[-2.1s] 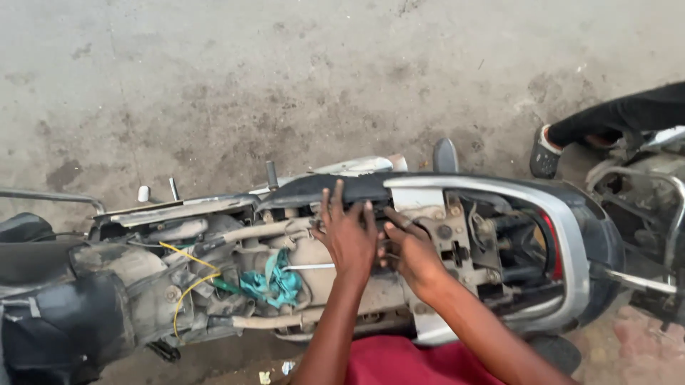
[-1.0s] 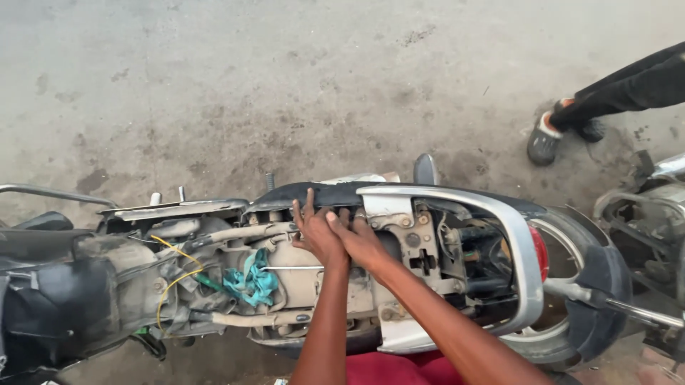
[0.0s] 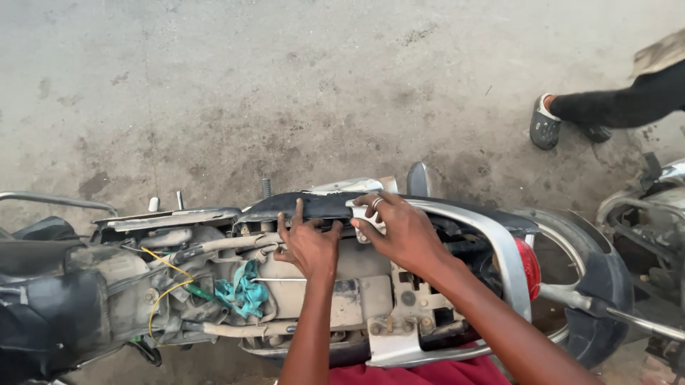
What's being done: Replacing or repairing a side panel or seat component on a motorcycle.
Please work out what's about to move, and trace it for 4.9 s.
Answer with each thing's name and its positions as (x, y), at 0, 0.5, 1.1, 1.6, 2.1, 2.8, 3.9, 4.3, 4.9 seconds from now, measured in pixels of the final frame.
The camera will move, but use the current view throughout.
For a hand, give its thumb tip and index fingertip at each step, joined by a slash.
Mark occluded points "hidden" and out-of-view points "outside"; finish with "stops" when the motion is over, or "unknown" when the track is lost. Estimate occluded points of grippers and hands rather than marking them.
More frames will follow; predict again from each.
left hand: (339, 225)/(327, 222) (336, 225)/(323, 224) (331, 227)/(302, 198) (336, 230)/(305, 210) (347, 232)/(305, 206) (345, 230)/(314, 210) (330, 235)/(338, 228) (328, 231)/(335, 220) (341, 230)/(336, 227)
right hand: (356, 225)/(362, 202) (427, 188)/(433, 175) (431, 185)/(436, 174) (380, 275)/(376, 235) (344, 285)/(357, 240) (337, 271)/(351, 257) (335, 270)/(350, 235) (333, 265)/(348, 229) (336, 255)/(356, 265)

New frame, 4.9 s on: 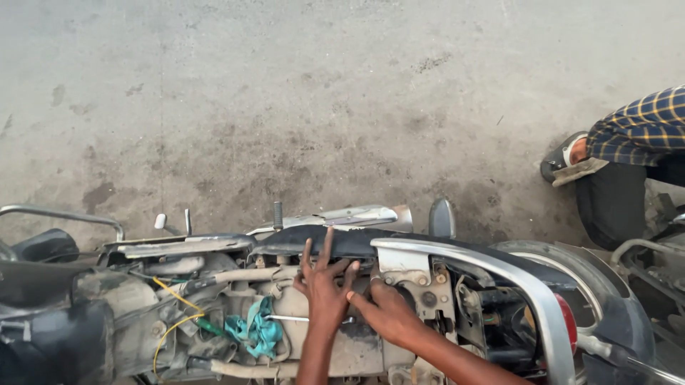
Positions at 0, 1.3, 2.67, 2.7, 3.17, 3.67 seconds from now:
left hand: (358, 268)/(353, 263) (351, 269)/(345, 267) (348, 268)/(344, 266) (348, 269)/(344, 266) (347, 287)/(346, 265) (351, 275)/(352, 264)
right hand: (353, 294)/(372, 304) (359, 280)/(353, 274) (361, 277)/(353, 283) (362, 277)/(353, 281) (358, 291)/(362, 298) (365, 290)/(360, 284)

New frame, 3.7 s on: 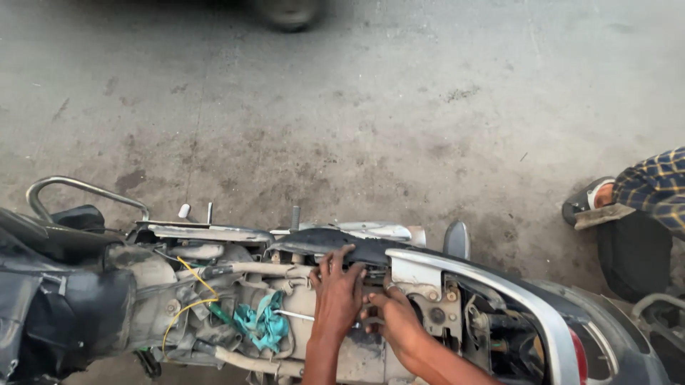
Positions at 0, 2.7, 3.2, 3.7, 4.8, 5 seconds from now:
left hand: (361, 279)/(362, 269) (370, 264)/(361, 267) (377, 267)/(365, 268) (368, 267)/(362, 266) stops

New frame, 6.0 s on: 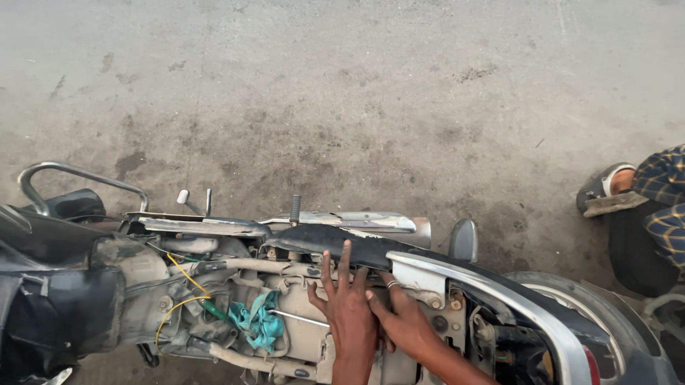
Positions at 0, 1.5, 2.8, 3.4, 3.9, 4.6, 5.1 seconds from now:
left hand: (369, 292)/(364, 269) (378, 304)/(367, 271) (383, 295)/(368, 268) (382, 277)/(363, 270) (381, 272)/(357, 268) (372, 273)/(349, 265) (373, 269)/(352, 263)
right hand: (367, 295)/(380, 272) (377, 302)/(386, 276) (380, 298)/(379, 277) (552, 304)/(566, 269) (511, 314)/(529, 270) (496, 310)/(513, 280) (491, 302)/(507, 279)

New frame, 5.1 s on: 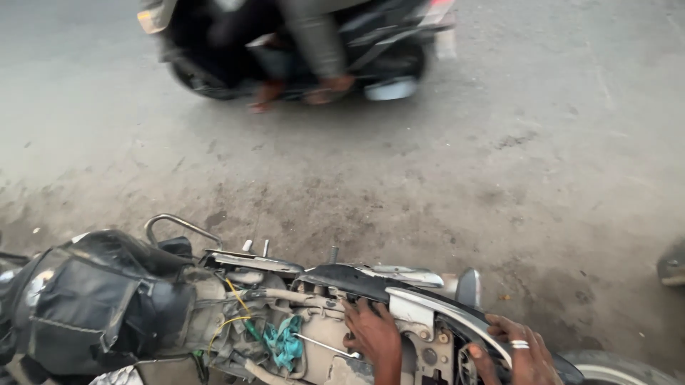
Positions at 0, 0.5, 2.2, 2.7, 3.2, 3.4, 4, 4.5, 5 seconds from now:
left hand: (380, 306)/(363, 300) (382, 306)/(361, 300) (388, 307)/(364, 299) (386, 305)/(362, 295) (386, 293)/(365, 286) (387, 292)/(370, 287) (383, 290)/(364, 285) stops

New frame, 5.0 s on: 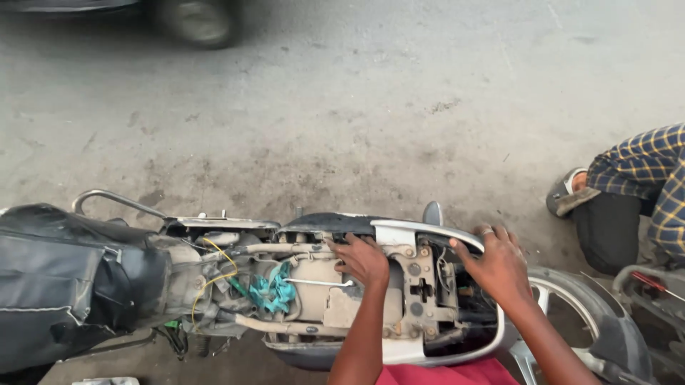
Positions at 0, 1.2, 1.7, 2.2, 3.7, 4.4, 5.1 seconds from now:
silver ring spanner: (318, 282) (318, 282) (318, 282) (318, 282) (297, 272) (294, 235) (382, 215)
left hand: (368, 241)/(349, 239) (370, 238)/(349, 235) (368, 240)/(346, 236) (376, 220)/(353, 219) (362, 231)/(340, 233) (363, 229)/(347, 237) (373, 228)/(353, 228)

